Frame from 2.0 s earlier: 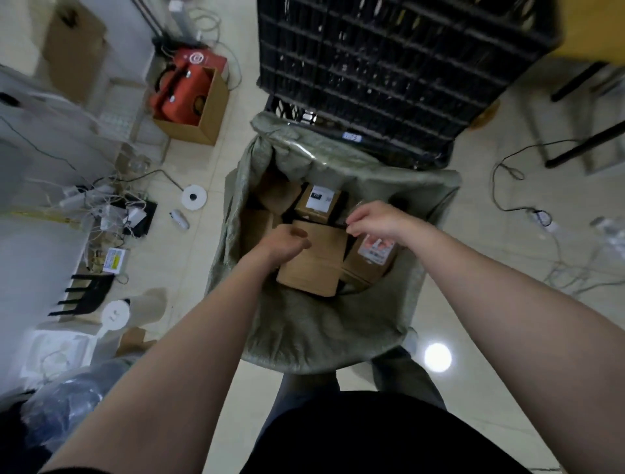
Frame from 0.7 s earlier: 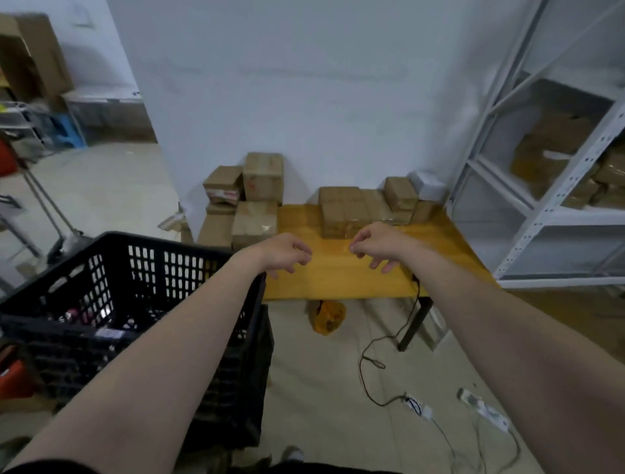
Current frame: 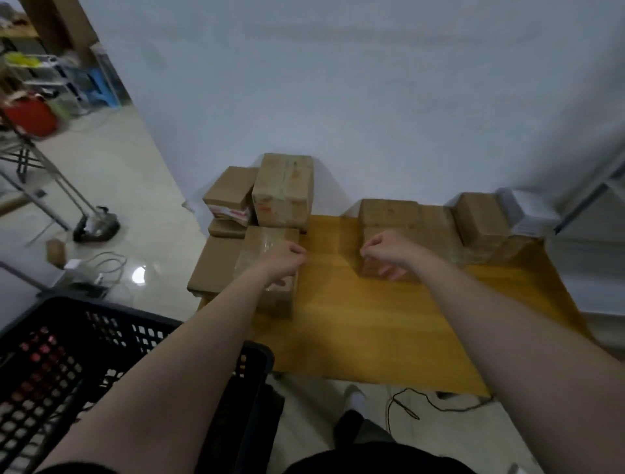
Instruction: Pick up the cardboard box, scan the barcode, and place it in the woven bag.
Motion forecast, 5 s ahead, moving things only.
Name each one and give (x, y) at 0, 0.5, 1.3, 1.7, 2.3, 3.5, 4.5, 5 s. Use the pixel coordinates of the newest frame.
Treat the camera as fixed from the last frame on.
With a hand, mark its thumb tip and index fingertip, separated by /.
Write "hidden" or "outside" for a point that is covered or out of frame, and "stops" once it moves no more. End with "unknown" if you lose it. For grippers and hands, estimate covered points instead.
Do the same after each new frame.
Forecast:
small cardboard box with red-and-white tape: (231, 193) (231, 193) (238, 190) (223, 188) (311, 123) (442, 275) (359, 232) (340, 221)
black corded barcode scanner: hidden hidden hidden hidden hidden (488, 334) (449, 248) (421, 244)
left hand: (307, 257)/(308, 253) (258, 202)/(252, 201) (251, 197)/(226, 186) (241, 195)/(207, 185) (297, 119)/(307, 140) (454, 267)/(416, 257) (377, 237)/(336, 231) (356, 229)/(315, 222)
right hand: (363, 249)/(358, 255) (301, 187)/(294, 189) (274, 192)/(276, 186) (277, 188)/(277, 185) (347, 133)/(347, 148) (489, 315)/(504, 326) (427, 244)/(435, 252) (398, 244)/(409, 253)

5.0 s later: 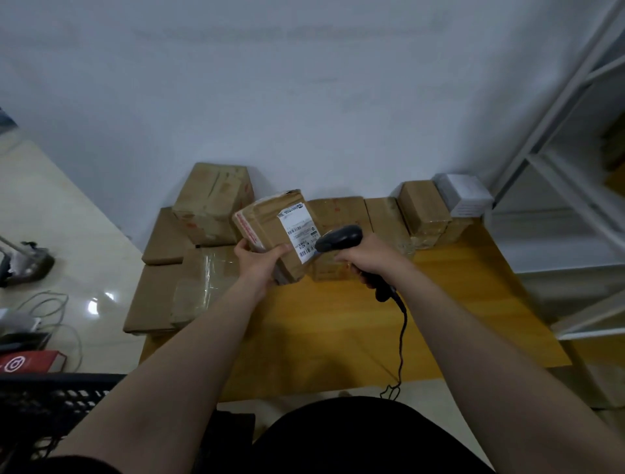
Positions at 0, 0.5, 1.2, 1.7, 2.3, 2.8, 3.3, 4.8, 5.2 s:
small cardboard box with red-and-white tape: (279, 235) (276, 237) (347, 225) (377, 262) (383, 290) (355, 448) outside outside outside
black corded barcode scanner: (357, 254) (359, 256) (418, 267) (436, 322) stops
left hand: (292, 245)/(251, 241) (289, 247)/(250, 244) (345, 238)/(308, 230) (369, 274)/(339, 265) (373, 299)/(343, 289) (328, 428)/(303, 401) outside outside outside
right hand: (334, 257)/(346, 264) (334, 257)/(344, 263) (411, 262)/(415, 261) (434, 313)/(433, 316) (436, 309)/(445, 310) (393, 395)/(387, 392) outside outside outside

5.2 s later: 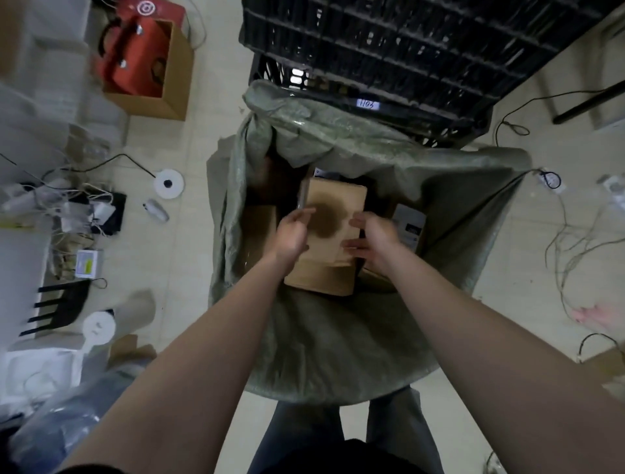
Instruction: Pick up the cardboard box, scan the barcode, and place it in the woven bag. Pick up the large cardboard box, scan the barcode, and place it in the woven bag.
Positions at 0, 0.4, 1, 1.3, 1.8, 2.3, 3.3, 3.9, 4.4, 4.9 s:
small cardboard box with red-and-white tape: (331, 221) (334, 218) (343, 208) (344, 209) (348, 213) (455, 287) hidden hidden hidden hidden
left hand: (307, 213)/(315, 209) (315, 231)/(307, 241) (333, 232)/(316, 230) (339, 230)/(324, 233) (328, 240)/(322, 245) (519, 234)/(516, 236) outside outside outside outside
right hand: (358, 217)/(354, 219) (346, 231)/(347, 232) (357, 218)/(352, 209) (359, 220)/(354, 215) (368, 224)/(362, 223) (560, 249)/(548, 235) outside outside outside outside

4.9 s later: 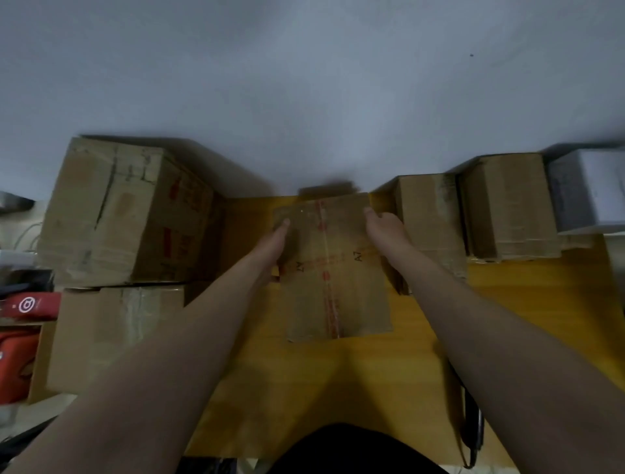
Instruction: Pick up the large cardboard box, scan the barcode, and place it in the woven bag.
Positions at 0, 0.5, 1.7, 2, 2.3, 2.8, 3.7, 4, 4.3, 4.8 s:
black corded barcode scanner: (470, 410) (470, 410) (470, 410) (463, 377) (461, 385) (427, 348) (320, 413) (315, 422) (366, 409) (465, 398)
large flat cardboard box: (331, 268) (317, 270) (327, 321) (319, 328) (312, 323) (303, 328) (298, 390) (293, 401) (296, 390) (308, 376)
left hand: (289, 219)/(287, 231) (241, 227)/(250, 239) (286, 395)/(278, 380) (351, 382)/(316, 346) (382, 371)/(323, 342) (343, 409)/(323, 356) (234, 434)/(244, 415) (219, 444)/(226, 443) (248, 424)/(256, 421) (358, 394)/(366, 387)
right hand: (370, 205)/(373, 219) (384, 217)/(367, 230) (381, 400)/(379, 405) (453, 392)/(475, 384) (461, 400)/(475, 392) (409, 355)/(416, 368) (296, 428)/(306, 417) (292, 434)/(303, 425) (343, 418)/(353, 419) (447, 400)/(457, 394)

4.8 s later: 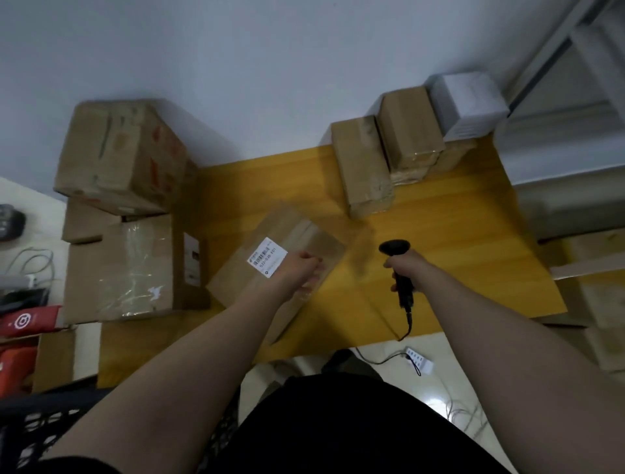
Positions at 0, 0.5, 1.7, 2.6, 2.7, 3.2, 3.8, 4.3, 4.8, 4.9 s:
black corded barcode scanner: (400, 269) (386, 264) (390, 284) stops
large flat cardboard box: (276, 269) (276, 269) (297, 306) outside outside outside outside outside outside outside
left hand: (313, 264)/(320, 262) (281, 247)/(283, 244) (258, 291)/(260, 296) outside outside outside outside outside outside outside
right hand: (385, 268)/(393, 267) (380, 265)/(392, 261) (345, 285)/(342, 295) outside/(364, 468) outside outside outside outside outside outside

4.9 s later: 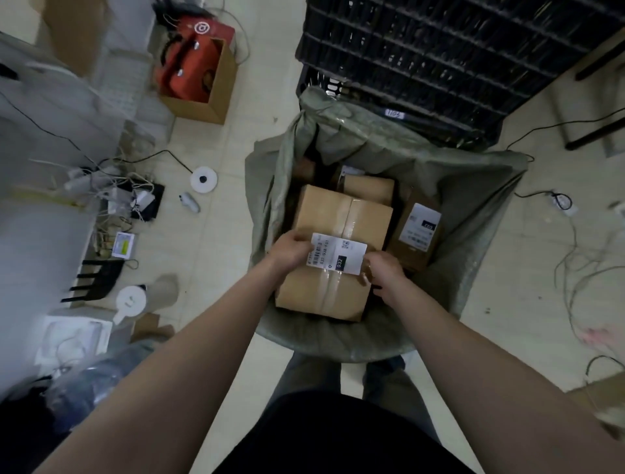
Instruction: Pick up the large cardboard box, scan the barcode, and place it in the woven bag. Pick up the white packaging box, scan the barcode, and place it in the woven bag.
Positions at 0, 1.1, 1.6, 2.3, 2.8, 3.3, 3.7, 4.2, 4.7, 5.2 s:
large flat cardboard box: (334, 253) (342, 255) (369, 281) hidden hidden hidden hidden hidden hidden hidden
left hand: (309, 248)/(318, 247) (323, 235)/(323, 239) (397, 218)/(396, 218) outside outside outside outside outside outside outside
right hand: (364, 258)/(363, 257) (368, 264)/(371, 261) (469, 247)/(462, 236) outside outside outside outside outside outside outside

